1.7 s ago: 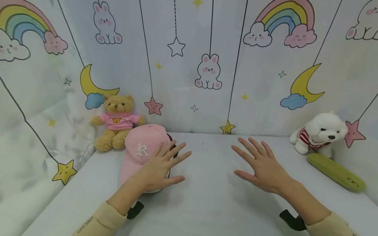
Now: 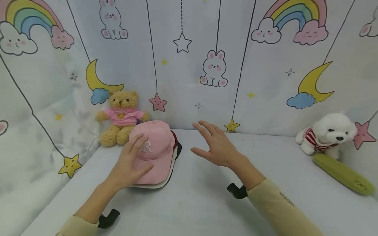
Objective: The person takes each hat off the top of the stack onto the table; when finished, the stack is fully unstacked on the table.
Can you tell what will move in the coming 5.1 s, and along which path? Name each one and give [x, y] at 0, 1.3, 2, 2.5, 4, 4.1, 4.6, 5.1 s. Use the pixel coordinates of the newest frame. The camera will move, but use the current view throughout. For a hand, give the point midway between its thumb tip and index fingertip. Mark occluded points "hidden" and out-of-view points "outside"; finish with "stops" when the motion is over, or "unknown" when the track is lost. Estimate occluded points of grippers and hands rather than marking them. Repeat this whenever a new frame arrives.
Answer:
pink baseball cap: [151, 151] [151, 151] [151, 151] [152, 151] [158, 142] [158, 140] [167, 133] [177, 129]
left hand: [150, 152] [129, 152] [129, 158] [129, 160] [134, 150] [136, 148] [145, 140] [156, 136]
right hand: [194, 137] [177, 130] [170, 132] [165, 134] [169, 121] [170, 119] [180, 111] [192, 107]

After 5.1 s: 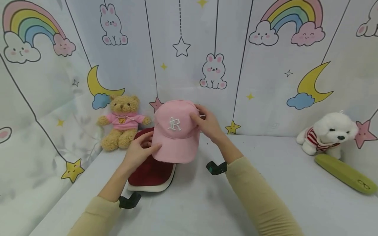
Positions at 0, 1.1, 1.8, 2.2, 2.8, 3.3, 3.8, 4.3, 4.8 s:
pink baseball cap: [176, 130] [203, 138] [206, 148] [206, 152] [205, 152] [205, 153] [204, 152] [203, 150] [202, 148]
left hand: [157, 139] [187, 145] [191, 156] [193, 161] [193, 158] [189, 155] [182, 155] [175, 155] [169, 156]
right hand: [192, 109] [220, 118] [222, 130] [222, 134] [221, 134] [214, 140] [208, 146] [206, 145] [204, 142]

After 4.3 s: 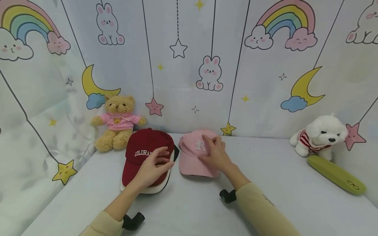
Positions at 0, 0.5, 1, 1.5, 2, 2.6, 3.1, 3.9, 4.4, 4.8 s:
dark red Colorado cap: [146, 155] [146, 155] [146, 155] [146, 155] [146, 155] [146, 155] [146, 157] [147, 155] [148, 149] [153, 142]
left hand: [171, 156] [165, 157] [162, 157] [157, 158] [143, 156] [127, 156] [125, 163] [129, 164] [130, 158] [134, 149]
right hand: [202, 146] [200, 143] [200, 141] [197, 137] [182, 133] [168, 137] [164, 143] [162, 142] [163, 134] [168, 127]

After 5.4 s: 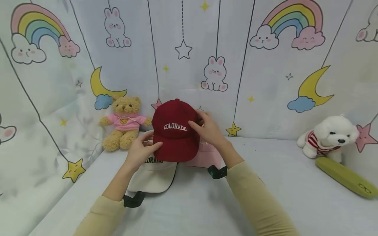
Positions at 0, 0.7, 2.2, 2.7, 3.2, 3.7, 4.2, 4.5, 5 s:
dark red Colorado cap: [176, 130] [199, 125] [240, 134] [246, 142] [248, 148] [247, 150] stops
left hand: [159, 138] [181, 132] [224, 139] [231, 147] [234, 154] [235, 156] [229, 153] [223, 152] [214, 153]
right hand: [192, 116] [216, 112] [259, 121] [265, 129] [265, 136] [263, 138] [259, 137] [254, 141] [248, 146]

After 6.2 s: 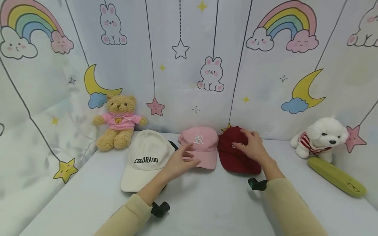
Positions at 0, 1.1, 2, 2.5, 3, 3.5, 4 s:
left hand: [197, 152] [160, 144] [134, 151] [126, 158] [127, 164] stops
right hand: [239, 138] [199, 132] [176, 137] [167, 142] [165, 148] stops

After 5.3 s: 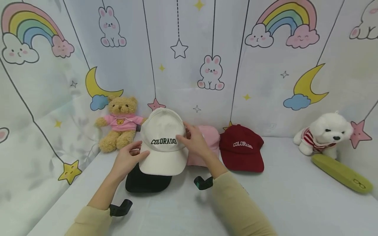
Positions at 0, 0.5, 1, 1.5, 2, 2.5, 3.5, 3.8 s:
white Colorado cap: [164, 142] [186, 134] [210, 130] [237, 130] [259, 132] [275, 138] [292, 154] [291, 155]
left hand: [146, 146] [168, 138] [191, 135] [219, 135] [239, 138] [256, 144] [277, 159] [277, 160]
right hand: [180, 128] [201, 122] [226, 117] [254, 116] [278, 119] [297, 125] [317, 142] [312, 143]

